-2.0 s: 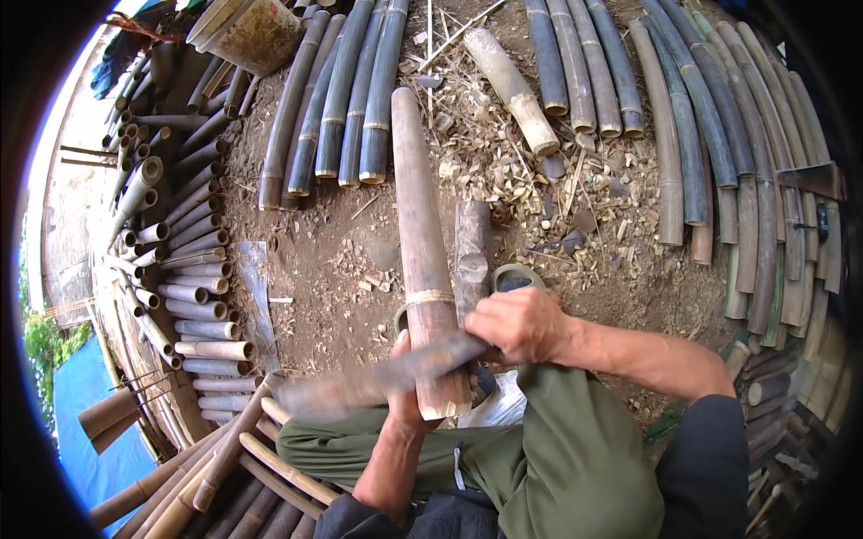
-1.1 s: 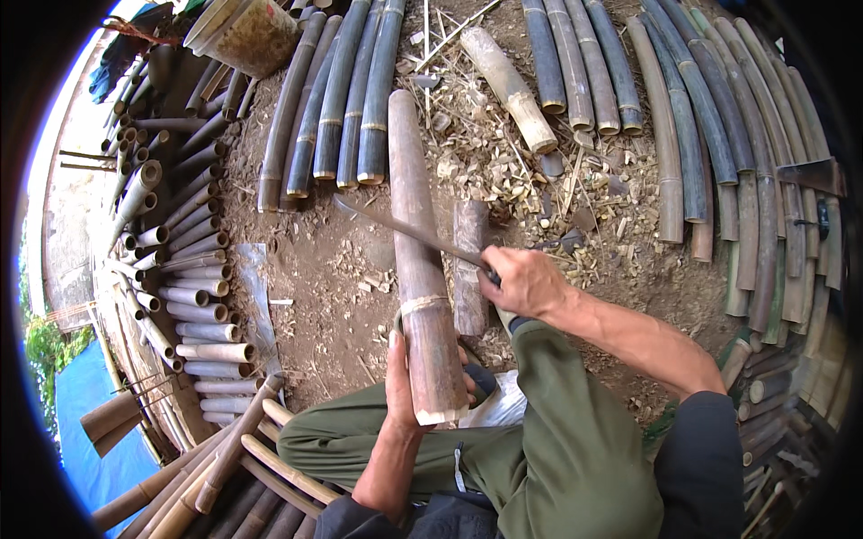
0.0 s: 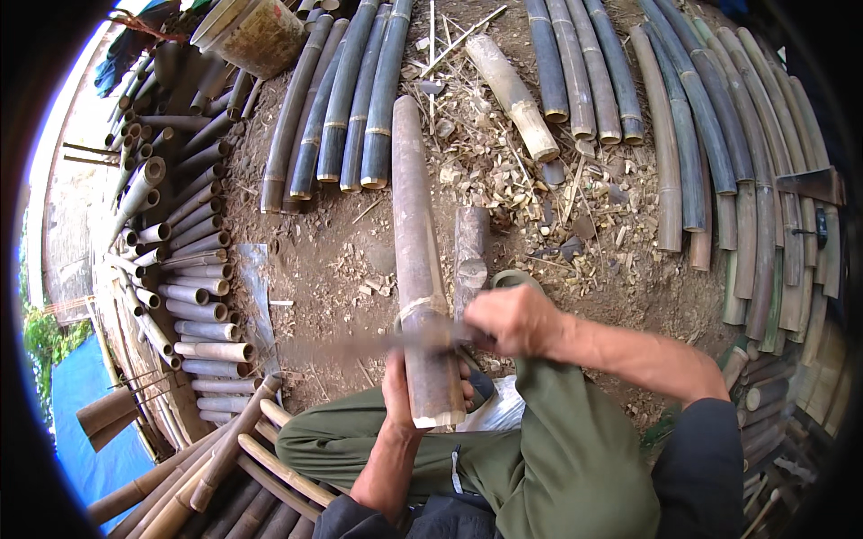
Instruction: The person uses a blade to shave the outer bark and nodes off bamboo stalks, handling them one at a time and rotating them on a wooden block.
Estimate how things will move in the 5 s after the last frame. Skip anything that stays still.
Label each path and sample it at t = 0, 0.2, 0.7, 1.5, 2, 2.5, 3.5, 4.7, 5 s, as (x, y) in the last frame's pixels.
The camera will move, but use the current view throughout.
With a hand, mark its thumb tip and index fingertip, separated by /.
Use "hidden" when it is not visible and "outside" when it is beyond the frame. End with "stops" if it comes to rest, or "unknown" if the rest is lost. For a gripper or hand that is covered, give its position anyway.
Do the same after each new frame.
machete with dark handle: (411, 340) (503, 230) (588, 281) (597, 285) (597, 285) (597, 285) (469, 259) (433, 243) (449, 249)
pale brown bamboo stalk: (419, 256) (421, 250) (400, 111) (535, 44) stops
dark blue-grey bamboo stalk: (684, 129) (684, 129) (684, 129) (681, 122) (669, 123) (439, 88) (363, 290) stops
left hand: (393, 340)/(452, 339) (428, 364)/(442, 342) (419, 217)/(390, 185) (537, 172)/(531, 152) (530, 197)/(525, 204) (463, 112)/(448, 77) (392, 305)/(396, 277) (394, 293)/(391, 273) (391, 286)/(389, 272)
right hand: (470, 322)/(480, 313) (510, 253)/(524, 256) (602, 337)/(618, 309) (679, 204)/(707, 204) (673, 157)/(649, 160) (588, 306)/(613, 270) (511, 290)/(516, 269) (482, 285)/(489, 266) (490, 279)/(501, 264)

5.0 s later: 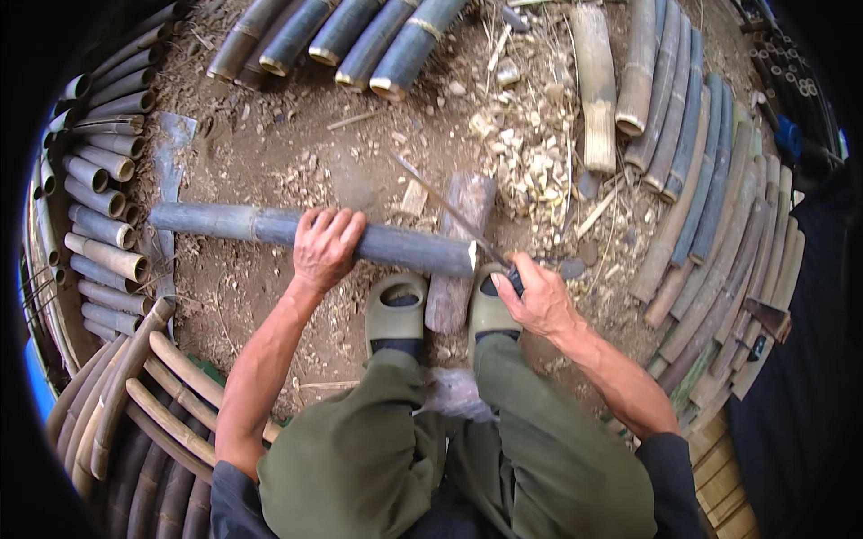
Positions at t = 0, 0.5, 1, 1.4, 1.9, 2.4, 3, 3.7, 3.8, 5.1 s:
machete with dark handle: (465, 225) (476, 234) (479, 236) (479, 234) (467, 207) (476, 232) (468, 212) (477, 196) (501, 257) (476, 233)
dark blue-grey bamboo stalk: (317, 233) (317, 232) (329, 209) (327, 208) (326, 216) (325, 214) (324, 215) (323, 220) stops
left hand: (355, 232)/(360, 215) (334, 261)/(354, 222) (339, 236)/(358, 204) (341, 232)/(359, 202) (346, 222)/(355, 204) (346, 222)/(359, 197) (342, 232)/(352, 208) (347, 221)/(353, 205) (347, 221)/(354, 203) (346, 228)/(356, 206)

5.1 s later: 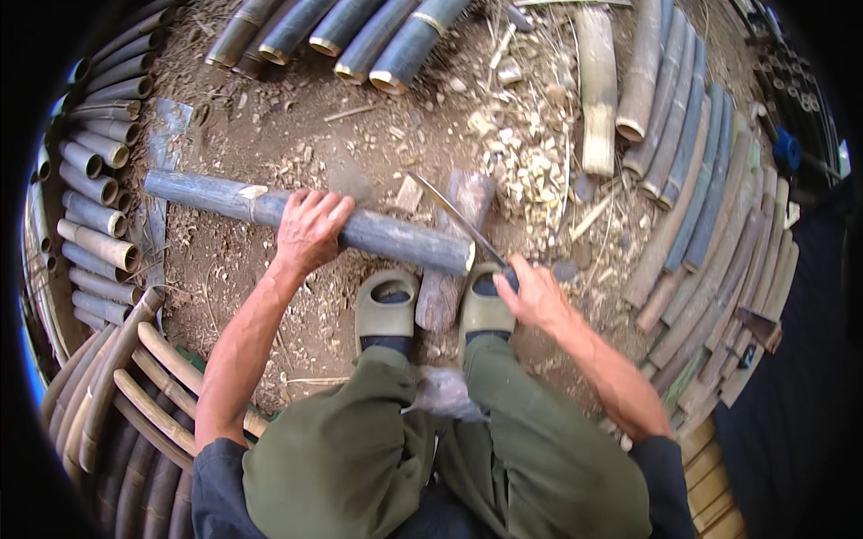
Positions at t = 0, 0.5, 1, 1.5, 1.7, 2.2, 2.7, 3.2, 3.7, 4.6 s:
machete with dark handle: (468, 229) (460, 194) (466, 228) (465, 231) (535, 213) (576, 233) (512, 246) (434, 228) (464, 224) (465, 186)
dark blue-grey bamboo stalk: (313, 216) (312, 221) (311, 220) (306, 226) (303, 219) (215, 157) (310, 224) (313, 225) (315, 221) (314, 231)
left hand: (337, 222)/(347, 200) (339, 218)/(346, 200) (337, 224)/(342, 196) (335, 229)/(349, 206) (315, 228)/(325, 185) (217, 121)/(234, 101) (259, 191)/(254, 200) (359, 255)/(364, 224) (360, 245)/(370, 220) (366, 234)/(371, 217)
right hand: (498, 279)/(510, 265) (490, 274)/(502, 257) (496, 279)/(507, 267) (501, 282)/(514, 272) (540, 283)/(546, 268) (564, 286)/(562, 287) (520, 305)/(532, 287) (494, 295)/(506, 275) (496, 279)/(507, 265) (494, 275)/(507, 258)

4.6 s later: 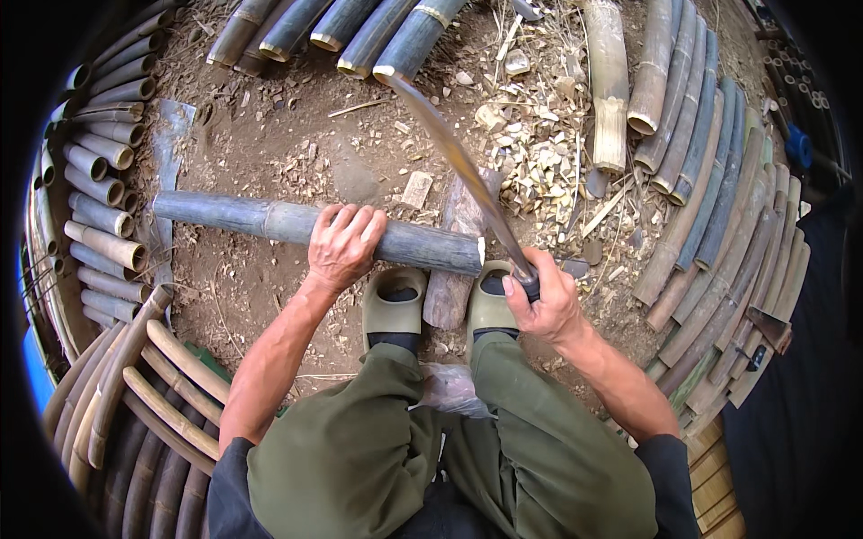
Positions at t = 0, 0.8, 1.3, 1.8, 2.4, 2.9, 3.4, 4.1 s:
machete with dark handle: (475, 183) (489, 250) (472, 226) (468, 193) (480, 232) (465, 203) (495, 259) (473, 226)
dark blue-grey bamboo stalk: (321, 228) (325, 209) stops
left hand: (374, 230)/(379, 213) (347, 243)/(357, 210) (349, 235)/(363, 206) (350, 228)/(362, 205) (355, 219)/(364, 203) (351, 213)/(358, 202) (352, 214)/(360, 200) (346, 239)/(357, 212)

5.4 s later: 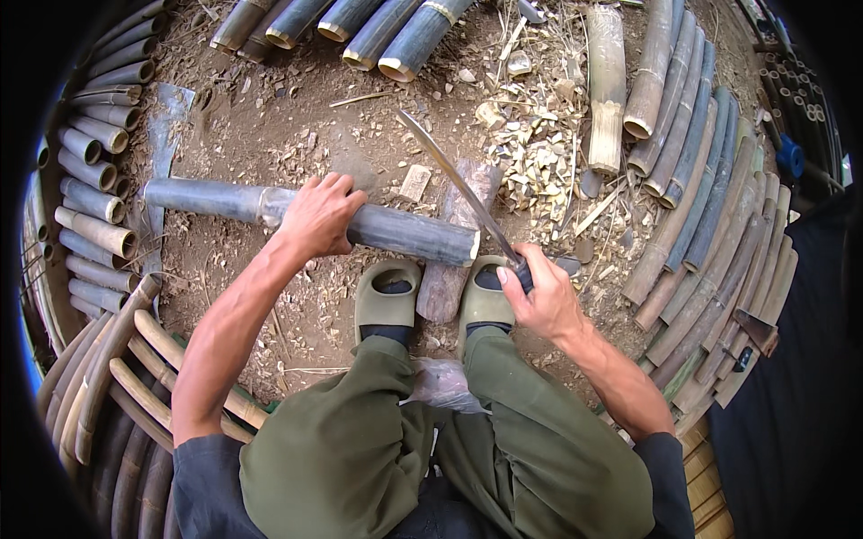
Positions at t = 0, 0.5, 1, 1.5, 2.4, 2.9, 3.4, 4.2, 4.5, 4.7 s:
machete with dark handle: (471, 197) (472, 201) (474, 221) (469, 200) (474, 210) (582, 212) (622, 252) (469, 282) (473, 248) (460, 266)
dark blue-grey bamboo stalk: (314, 216) (314, 216) (314, 217) (314, 224) (315, 231) (303, 224) (280, 188) (416, 375) (432, 359) (424, 355)
left hand: (344, 241)/(354, 203) (346, 231)/(351, 209) (350, 217)/(358, 199) (349, 219)/(355, 201) (344, 246)/(359, 210) (291, 235)/(307, 186) (275, 261)/(271, 172) (417, 429)/(428, 382) (415, 424)/(436, 385) (407, 427)/(434, 393)
right hand: (501, 276)/(514, 258) (500, 279)/(513, 260) (506, 274)/(517, 261) (505, 275)/(516, 258) (516, 288)/(529, 270) (581, 291)/(588, 278) (597, 314)/(598, 313) (498, 310)/(506, 294) (482, 296)/(495, 290) (475, 302)/(486, 298)

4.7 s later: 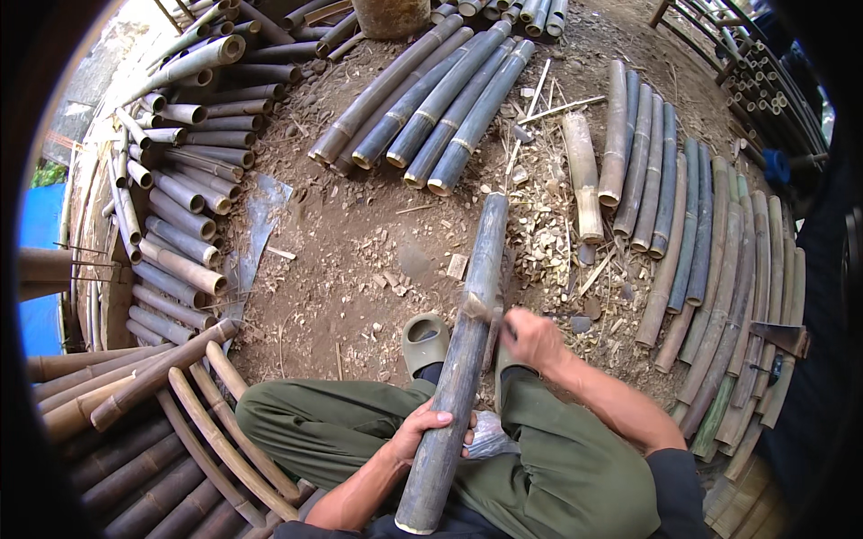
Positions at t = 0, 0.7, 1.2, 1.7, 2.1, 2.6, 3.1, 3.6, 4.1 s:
machete with dark handle: (488, 311) (476, 316) (496, 272) (526, 260) (509, 289) (499, 323) (443, 357) (467, 324) (508, 276)
left hand: (448, 415)/(471, 402) (427, 396)/(466, 401) (419, 387)/(468, 390) (436, 398)/(479, 397) (449, 400)/(479, 411) (454, 401)/(477, 407) (434, 391)/(476, 403) (427, 378)/(473, 389) (436, 382)/(477, 391)
right hand: (502, 338)/(509, 333) (493, 330)/(504, 327) (507, 302)/(519, 303) (552, 312)/(562, 305) (521, 323)/(533, 321) (519, 339)/(528, 336) (502, 344)/(513, 340) (496, 333)/(506, 330) (511, 314)/(524, 313)

